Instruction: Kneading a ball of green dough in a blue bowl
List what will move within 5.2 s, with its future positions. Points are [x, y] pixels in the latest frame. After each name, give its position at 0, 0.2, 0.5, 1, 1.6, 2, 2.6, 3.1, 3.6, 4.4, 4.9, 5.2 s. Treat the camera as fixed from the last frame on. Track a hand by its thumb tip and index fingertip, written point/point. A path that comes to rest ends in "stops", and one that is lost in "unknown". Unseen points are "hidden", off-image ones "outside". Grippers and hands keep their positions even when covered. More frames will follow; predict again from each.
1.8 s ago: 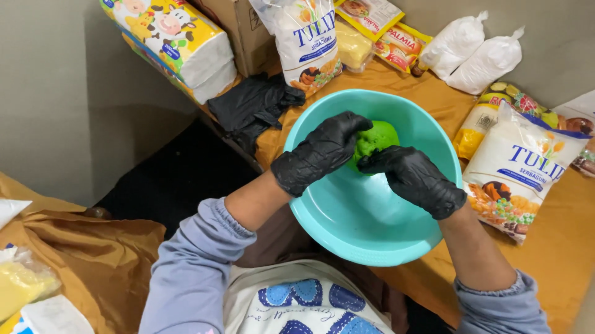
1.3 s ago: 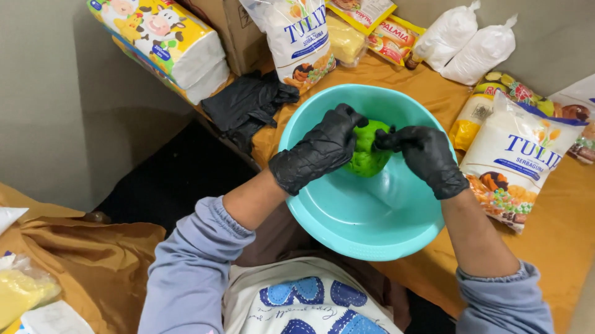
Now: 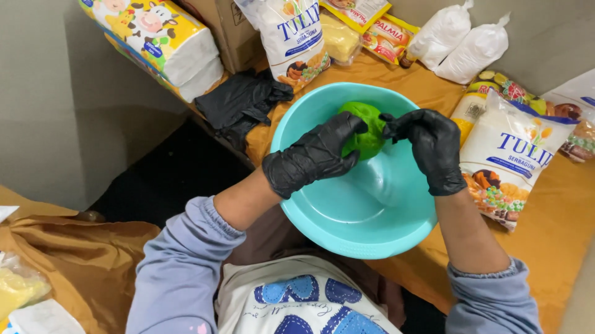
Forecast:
ball of green dough: [362, 131] [364, 134] [357, 139] [356, 139] [353, 133] [361, 137] [354, 146] [357, 143] [358, 129] [361, 139] [360, 147] [371, 124]
left hand: [354, 151]/[362, 129] [358, 145]/[364, 129] [364, 171]/[362, 148] [359, 130]/[357, 105] [341, 120]/[354, 102] [346, 126]/[355, 111] [345, 142]/[349, 119] [354, 130]/[352, 109] [343, 119]/[355, 106] [343, 140]/[351, 126] [337, 134]/[343, 127] [343, 118]/[349, 102]
right hand: [400, 130]/[387, 127] [395, 142]/[384, 135] [388, 139]/[377, 132] [373, 144]/[376, 115] [377, 141]/[368, 134] [386, 130]/[375, 125] [379, 147]/[365, 142] [367, 131]/[376, 112] [387, 131]/[378, 106] [394, 131]/[385, 132] [389, 140]/[379, 118] [393, 142]/[398, 102]

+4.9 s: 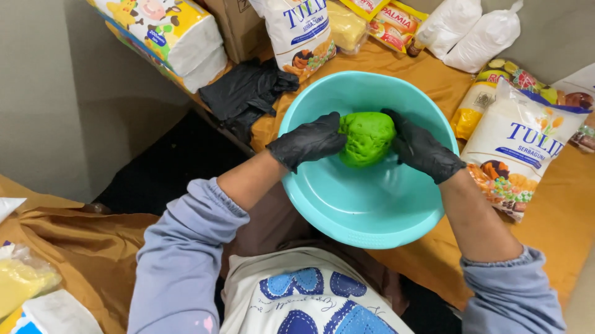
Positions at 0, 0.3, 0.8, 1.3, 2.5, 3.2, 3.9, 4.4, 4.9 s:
ball of green dough: [366, 138] [379, 114] [363, 130] [369, 137] [319, 150] [370, 125] [350, 194] [370, 150] [318, 135]
light blue plastic bowl: [368, 161] [368, 161] [368, 161] [368, 161] [376, 162] [382, 163] [382, 166] [379, 164] [381, 158]
left hand: [344, 124]/[349, 117] [350, 108]/[355, 92] [351, 111]/[362, 94] [359, 129]/[367, 119] [304, 143]/[311, 108] [315, 135]/[325, 112] [317, 137]/[311, 110] [311, 143]/[311, 108] [312, 138]/[314, 101]
right hand: [396, 130]/[386, 108] [401, 132]/[406, 91] [405, 123]/[387, 120] [380, 144]/[375, 144] [313, 174]/[317, 143] [356, 151]/[373, 103] [375, 201]/[385, 166] [395, 153]/[386, 110] [316, 155]/[313, 115]

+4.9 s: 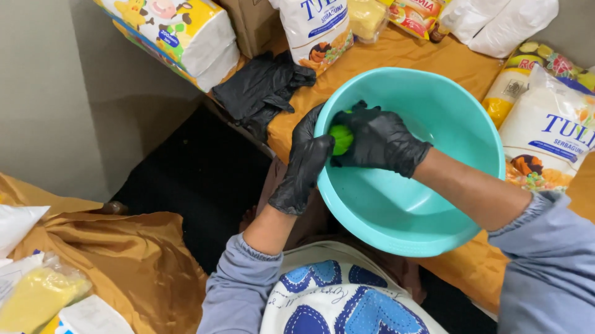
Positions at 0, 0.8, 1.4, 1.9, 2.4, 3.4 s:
ball of green dough: [342, 138] [422, 148] [347, 171] [427, 152] [380, 135] [351, 173]
left hand: [336, 141]/[337, 102] [328, 146]/[334, 103] [331, 139]/[334, 105] [328, 148]/[337, 106] [334, 141]/[342, 103] [327, 140]/[324, 104]
right hand: [340, 160]/[337, 117] [431, 200]/[416, 117] [339, 178]/[349, 159] [449, 180]/[425, 112] [370, 157]/[378, 111] [325, 167]/[328, 139]

